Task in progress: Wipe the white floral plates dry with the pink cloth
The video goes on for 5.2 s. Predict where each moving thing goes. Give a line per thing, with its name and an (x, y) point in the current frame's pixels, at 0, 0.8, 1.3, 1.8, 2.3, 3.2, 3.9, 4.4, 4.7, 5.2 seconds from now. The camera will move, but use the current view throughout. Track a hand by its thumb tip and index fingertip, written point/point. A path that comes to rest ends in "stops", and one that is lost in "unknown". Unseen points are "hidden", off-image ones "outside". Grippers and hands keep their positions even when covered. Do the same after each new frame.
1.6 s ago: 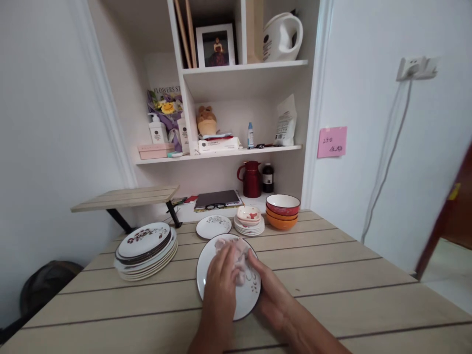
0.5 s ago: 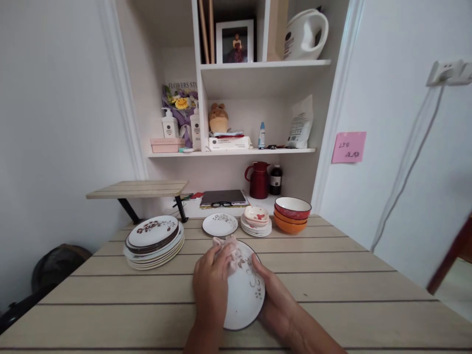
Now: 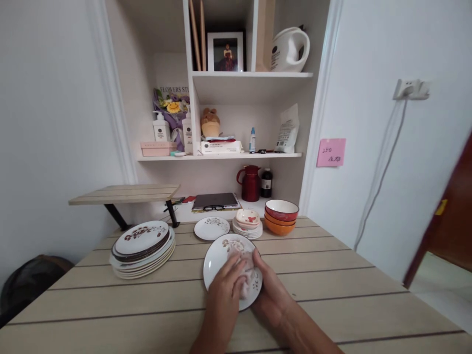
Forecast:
white floral plate with dark rim: (233, 272) (241, 263) (227, 283) (246, 259) (226, 285) (227, 281) (225, 284) (240, 264) (223, 286) (237, 270)
pink cloth: (242, 274) (223, 264) (231, 267) (242, 274) (232, 267) (230, 260) (231, 264) (244, 272) (228, 261) (241, 274)
left hand: (239, 278)/(248, 261) (224, 272)/(235, 259) (233, 273)/(245, 260) (241, 286)/(258, 279) (231, 276)/(246, 263) (225, 269)/(234, 250) (228, 270)/(236, 251) (240, 278)/(247, 258) (225, 267)/(229, 247) (240, 279)/(246, 257)
right hand: (252, 249)/(233, 256) (258, 246)/(238, 250) (245, 255)/(228, 258) (264, 242)/(246, 245) (244, 256)/(228, 258) (246, 254)/(229, 256) (244, 255)/(227, 257) (258, 246)/(240, 249) (242, 257)/(224, 259) (252, 250)/(235, 253)

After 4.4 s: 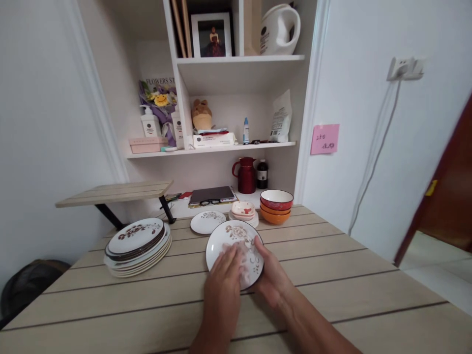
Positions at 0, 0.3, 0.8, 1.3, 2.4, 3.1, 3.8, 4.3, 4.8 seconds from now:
white floral plate with dark rim: (235, 256) (219, 279) (232, 262) (229, 266) (237, 256) (237, 256) (226, 272) (221, 276) (226, 270)
pink cloth: (239, 264) (223, 253) (236, 265) (226, 255) (219, 254) (222, 262) (215, 255) (237, 270) (241, 273)
left hand: (235, 269)/(242, 249) (219, 259)/(224, 240) (235, 270)/(241, 248) (223, 261)/(216, 236) (220, 266)/(230, 254) (224, 267)/(231, 256) (218, 262)/(222, 247) (236, 270)/(246, 255) (239, 273)/(252, 263)
right hand: (252, 237)/(234, 241) (236, 249)/(219, 252) (246, 241)/(229, 245) (244, 242)/(226, 245) (253, 236)/(235, 240) (252, 238)/(234, 242) (242, 245)/(224, 250) (240, 247)/(224, 251) (245, 243)/(229, 250)

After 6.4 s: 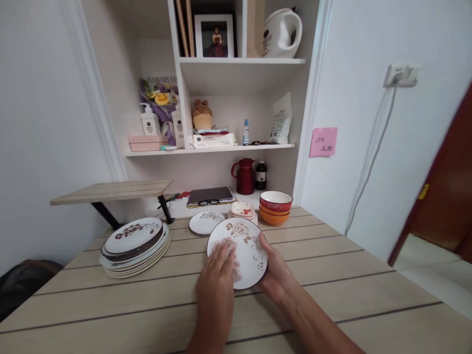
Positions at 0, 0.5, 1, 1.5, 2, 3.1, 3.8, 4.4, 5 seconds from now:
white floral plate with dark rim: (237, 254) (223, 273) (231, 264) (228, 266) (222, 273) (241, 252) (234, 256) (242, 263) (241, 258)
pink cloth: (229, 261) (226, 255) (232, 263) (219, 257) (235, 264) (239, 253) (239, 253) (240, 237) (234, 246)
left hand: (227, 266)/(235, 250) (224, 259)/(228, 241) (232, 267)/(238, 248) (221, 261)/(223, 243) (233, 265)/(241, 250) (209, 234)/(233, 232) (219, 250)/(228, 245) (226, 251)/(228, 240) (224, 248)/(231, 242)
right hand: (256, 234)/(236, 237) (242, 243)/(224, 247) (248, 241)/(230, 244) (243, 245)/(228, 247) (239, 249)/(224, 250) (255, 235)/(241, 237) (254, 238)/(261, 222) (241, 248)/(229, 238) (235, 259)/(224, 250)

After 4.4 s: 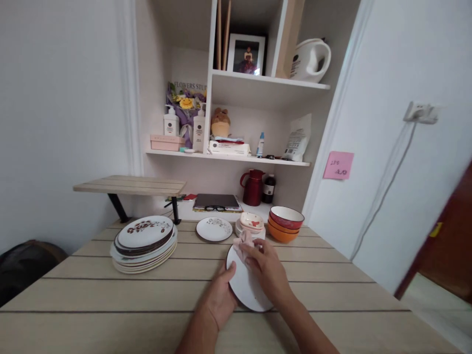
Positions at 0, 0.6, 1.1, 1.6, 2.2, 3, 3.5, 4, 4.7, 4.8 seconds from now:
white floral plate with dark rim: (252, 276) (251, 271) (254, 278) (255, 280) (253, 281) (257, 285) (252, 282) (252, 288) (256, 289) (255, 291)
pink cloth: (248, 249) (241, 257) (244, 276) (255, 261) (244, 258) (254, 268) (235, 275) (257, 288) (260, 276) (260, 284)
left hand: (238, 262)/(238, 250) (235, 258)/(242, 253) (234, 258)/(247, 258) (236, 260)/(244, 257) (239, 262)/(242, 257) (241, 264)/(244, 261) (236, 266)/(241, 261) (237, 267)/(241, 262) (239, 268)/(245, 262) (239, 267)/(246, 262)
right hand: (252, 261)/(240, 248) (245, 271)/(234, 260) (250, 297)/(239, 286) (258, 271)/(252, 263) (247, 265)/(239, 260) (257, 268)/(249, 266) (241, 287)/(231, 284) (263, 301)/(255, 297) (265, 283)/(258, 279) (267, 296)/(258, 290)

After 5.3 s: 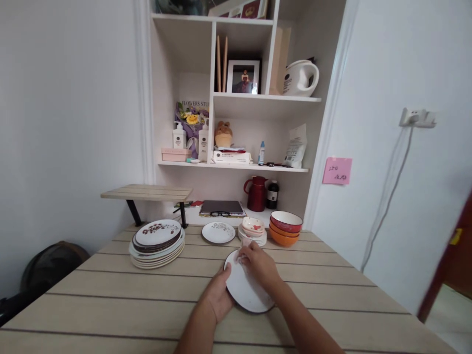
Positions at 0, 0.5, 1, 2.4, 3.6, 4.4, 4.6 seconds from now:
pink cloth: (244, 257) (241, 273) (257, 288) (252, 285) (254, 268) (260, 283) (244, 279)
right hand: (247, 261)/(241, 259) (242, 286)/(235, 281) (258, 299)/(254, 293) (254, 295)/(250, 291) (254, 271)/(252, 269) (260, 285)/(258, 284) (246, 289)/(241, 285)

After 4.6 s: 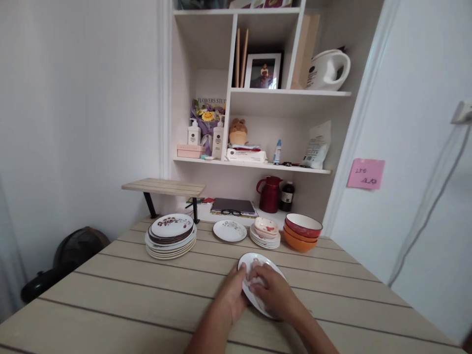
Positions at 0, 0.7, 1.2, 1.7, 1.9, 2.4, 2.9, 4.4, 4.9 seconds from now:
pink cloth: (255, 278) (259, 274) (272, 286) (264, 271) (271, 295) (261, 272) (252, 271) (255, 271) (256, 284)
right hand: (257, 289)/(252, 284) (261, 288)/(255, 284) (274, 290)/(270, 287) (267, 278)/(262, 274) (272, 298)/(267, 294) (265, 278)/(262, 275) (252, 279)/(246, 272) (255, 273)/(251, 269) (256, 292)/(252, 287)

